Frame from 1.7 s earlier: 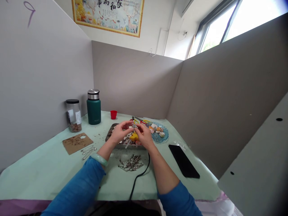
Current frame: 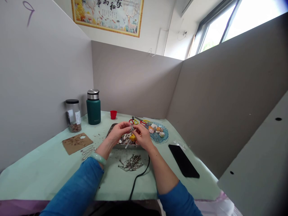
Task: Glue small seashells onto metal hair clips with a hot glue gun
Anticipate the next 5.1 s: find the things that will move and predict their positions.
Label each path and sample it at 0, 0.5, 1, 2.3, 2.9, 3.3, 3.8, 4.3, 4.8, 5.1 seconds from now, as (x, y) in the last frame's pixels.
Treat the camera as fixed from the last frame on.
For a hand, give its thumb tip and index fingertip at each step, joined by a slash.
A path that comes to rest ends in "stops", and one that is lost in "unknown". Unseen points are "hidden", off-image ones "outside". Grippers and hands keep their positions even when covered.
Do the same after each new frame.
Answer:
right hand: (133, 131)/(132, 128) (134, 131)/(131, 128) (134, 131)/(132, 127) (137, 128)/(135, 129) (137, 128)/(135, 129) (137, 128)/(136, 130) (138, 128)/(135, 129) (136, 129)/(135, 130) stops

